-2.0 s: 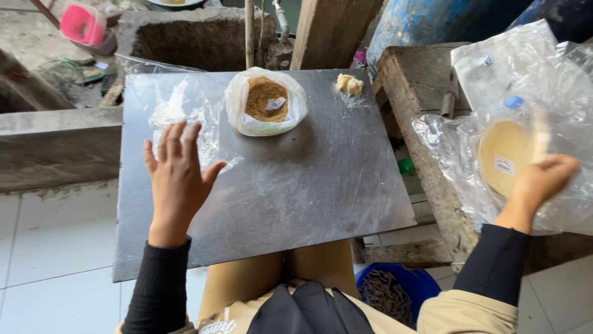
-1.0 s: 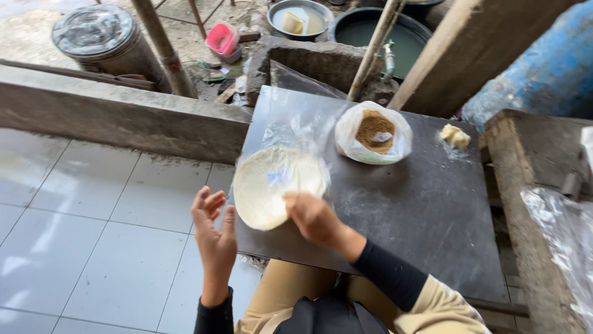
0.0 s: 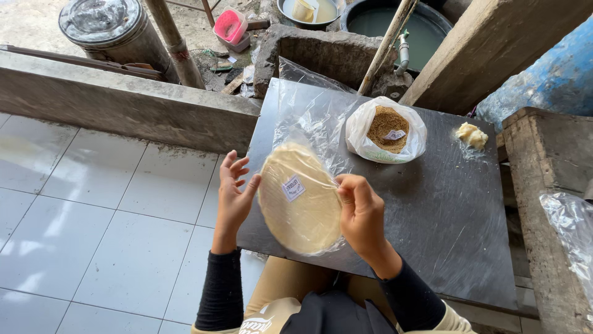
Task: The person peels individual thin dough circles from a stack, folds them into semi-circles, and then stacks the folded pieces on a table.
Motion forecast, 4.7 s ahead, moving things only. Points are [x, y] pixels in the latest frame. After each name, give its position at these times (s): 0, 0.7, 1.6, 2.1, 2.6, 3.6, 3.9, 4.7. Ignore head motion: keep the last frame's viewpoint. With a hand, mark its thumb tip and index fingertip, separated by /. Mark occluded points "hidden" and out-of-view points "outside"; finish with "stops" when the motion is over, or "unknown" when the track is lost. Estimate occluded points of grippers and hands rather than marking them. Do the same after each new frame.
thick stack of dough circles: [299, 199] [288, 183] [288, 186] [288, 186] [288, 186] [288, 186] [288, 186] [306, 180]
clear plastic dough bag: [301, 200] [283, 189] [280, 195] [278, 210] [279, 206] [286, 232] [287, 227] [336, 221]
small white paper label: [293, 188] [290, 176] [281, 179] [281, 179] [281, 179] [281, 179] [281, 179] hidden
left hand: [257, 177]/[235, 154] [248, 195]/[270, 168] [244, 233]/[237, 216] [229, 247]/[199, 239] [269, 244]/[238, 227] [287, 253]/[232, 231] [270, 230]/[242, 208] [344, 252]/[355, 235]
right hand: [339, 183]/[343, 185] [356, 125]/[355, 132] [300, 133]/[306, 125] [276, 246]/[281, 227] [277, 249]/[267, 245] [320, 230]/[312, 226] [298, 259]/[283, 252] [321, 227]/[319, 216]

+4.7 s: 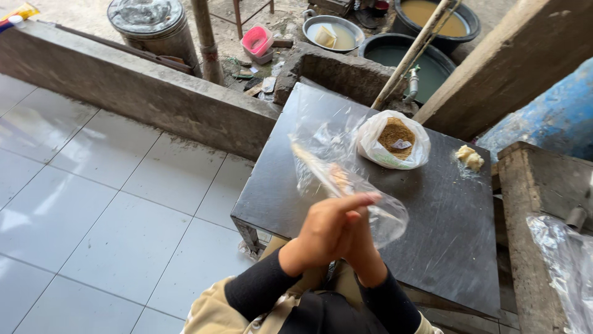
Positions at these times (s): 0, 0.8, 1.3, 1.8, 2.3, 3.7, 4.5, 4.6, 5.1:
thick stack of dough circles: [320, 170] [368, 205] [518, 201] [349, 186] [311, 190] [313, 193] stops
clear plastic dough bag: [347, 190] [411, 234] [326, 155] [306, 189] stops
small white paper label: hidden hidden hidden [353, 178] [304, 188] [305, 191] [343, 77] [340, 80] [328, 105]
left hand: [353, 212]/[365, 196] [333, 135]/[328, 108] [245, 122]/[242, 109] [321, 125]/[325, 114] [309, 145]/[312, 122] [301, 199]/[276, 165] [299, 189]/[273, 160] [298, 188]/[273, 158] [286, 185]/[279, 163]
right hand: [327, 212]/[326, 202] [403, 228]/[415, 206] [535, 244]/[574, 232] [354, 219]/[358, 210] [302, 230]/[300, 203] [301, 184]/[298, 184] [355, 72]/[356, 70] [353, 70]/[351, 71] [319, 136]/[316, 121]

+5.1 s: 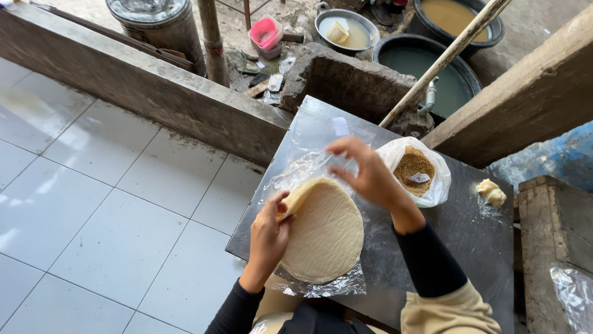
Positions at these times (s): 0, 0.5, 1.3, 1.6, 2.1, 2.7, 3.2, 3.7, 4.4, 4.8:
thick stack of dough circles: [319, 230] [358, 227] [362, 216] [362, 229] [347, 232] [321, 245] [301, 229] [301, 177] [323, 231] [323, 231]
clear plastic dough bag: [315, 234] [368, 187] [340, 226] stops
thin stack of dough circles: hidden hidden hidden hidden hidden [385, 232] [418, 227] [457, 274] [395, 283] [404, 271]
left hand: [291, 216]/[285, 192] [282, 210]/[286, 189] [303, 237]/[278, 200] [287, 235]/[342, 210] [323, 253]/[361, 247] [281, 223]/[320, 214] [234, 213]/[273, 198] [283, 226]/[296, 197] [352, 254]/[386, 263] [370, 249]/[403, 258]
right hand: [332, 166]/[329, 149] [372, 217]/[373, 207] [390, 252]/[405, 255] [348, 304]/[365, 279] [349, 309]/[363, 258] [430, 233]/[412, 224] [470, 247]/[460, 234] [517, 297]/[506, 277] [466, 284]/[455, 276] [377, 328]/[392, 310]

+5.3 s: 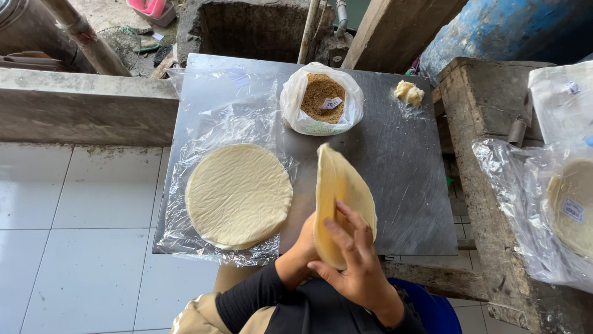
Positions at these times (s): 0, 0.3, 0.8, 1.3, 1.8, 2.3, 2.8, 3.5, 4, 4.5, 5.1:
thin stack of dough circles: [343, 204] [337, 193] [338, 207] [315, 206] [327, 200] [324, 199] [277, 207] [274, 204] [301, 211] [311, 213] [320, 185]
single thin dough circle: hidden hidden hidden hidden [353, 196] [372, 183] [430, 144] [389, 177] [389, 190] stops
left hand: [326, 204]/[340, 195] [285, 190]/[304, 182] [293, 197]/[298, 182] [311, 218]/[303, 192] [322, 225]/[319, 195] [282, 213]/[283, 184] [222, 211]/[207, 169] [245, 210]/[225, 170] [288, 211]/[271, 179] [319, 221]/[304, 192] [303, 224]/[296, 189]
right hand: [318, 260]/[327, 225] [344, 248]/[326, 240] [364, 246]/[350, 245] [366, 259]/[346, 231] [362, 198]/[352, 197] [388, 164]/[382, 167] [475, 100]/[468, 102] [364, 209]/[355, 196] [361, 217]/[357, 198] [329, 226]/[329, 213] [378, 180]/[369, 172]

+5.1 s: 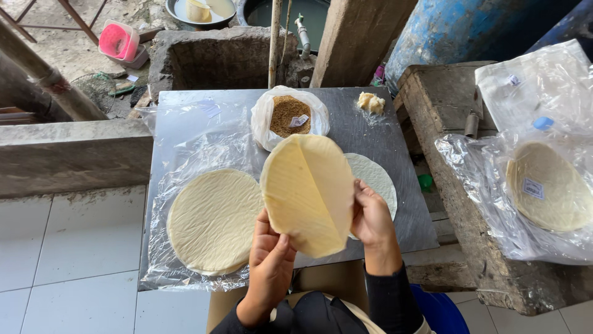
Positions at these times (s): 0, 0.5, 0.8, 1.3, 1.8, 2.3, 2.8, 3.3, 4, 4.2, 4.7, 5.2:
thin stack of dough circles: [298, 197] [285, 234] [266, 223] [215, 245] [236, 245] [237, 247] [239, 240] [239, 242] [239, 242] [239, 244] [238, 246] [246, 240]
single thin dough circle: [332, 184] [359, 200] [359, 185] [384, 168] [364, 185] [366, 183] [388, 165] [356, 189] [418, 183] [403, 157] [353, 189] [358, 190]
left hand: [286, 236]/[277, 203] [242, 240]/[234, 199] [209, 244]/[206, 210] [182, 252]/[178, 220] [208, 246]/[196, 210] [212, 245]/[194, 208] [218, 244]/[202, 205] [217, 246]/[199, 210] [220, 246]/[205, 211] [218, 247]/[199, 212] [218, 249]/[198, 214] [232, 245]/[219, 210]
right hand: [356, 186]/[346, 179] [405, 164]/[381, 170] [398, 165]/[396, 169] [359, 172]/[360, 169] [330, 199]/[334, 197] [382, 174]/[383, 177] [359, 167]/[358, 165] [333, 194]/[331, 188] [441, 141]/[444, 137] [406, 147]/[408, 145] [336, 214]/[329, 208] [326, 223]/[327, 212]

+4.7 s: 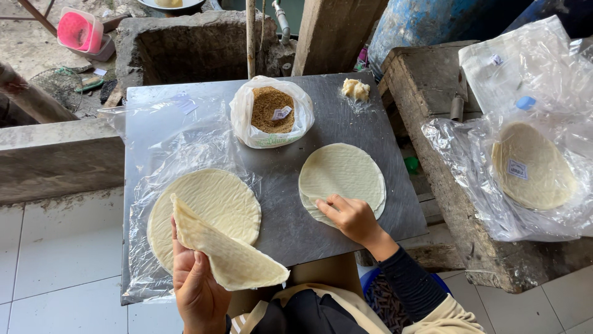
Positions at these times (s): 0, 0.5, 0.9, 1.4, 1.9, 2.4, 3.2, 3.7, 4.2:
thin stack of dough circles: [225, 249] [234, 242] [268, 224] [283, 226] [286, 228] [281, 230] [280, 213] [201, 265] [185, 265]
single thin dough circle: hidden hidden hidden hidden hidden [301, 232] [330, 196] [397, 190] [346, 184]
left hand: [203, 255]/[180, 218] [218, 250]/[202, 213] [284, 238]/[256, 202] [290, 234]/[266, 203] [302, 243]/[276, 209] [281, 235]/[259, 203] [241, 259]/[227, 215] [142, 282]/[124, 232] [142, 280]/[97, 246]
right hand: [327, 207]/[319, 201] [317, 218]/[317, 206] [315, 244]/[309, 222] [312, 229]/[303, 228] [316, 226]/[313, 230] [312, 222]/[308, 224] [355, 175]/[342, 180] [443, 141]/[426, 148] [324, 199]/[320, 190]

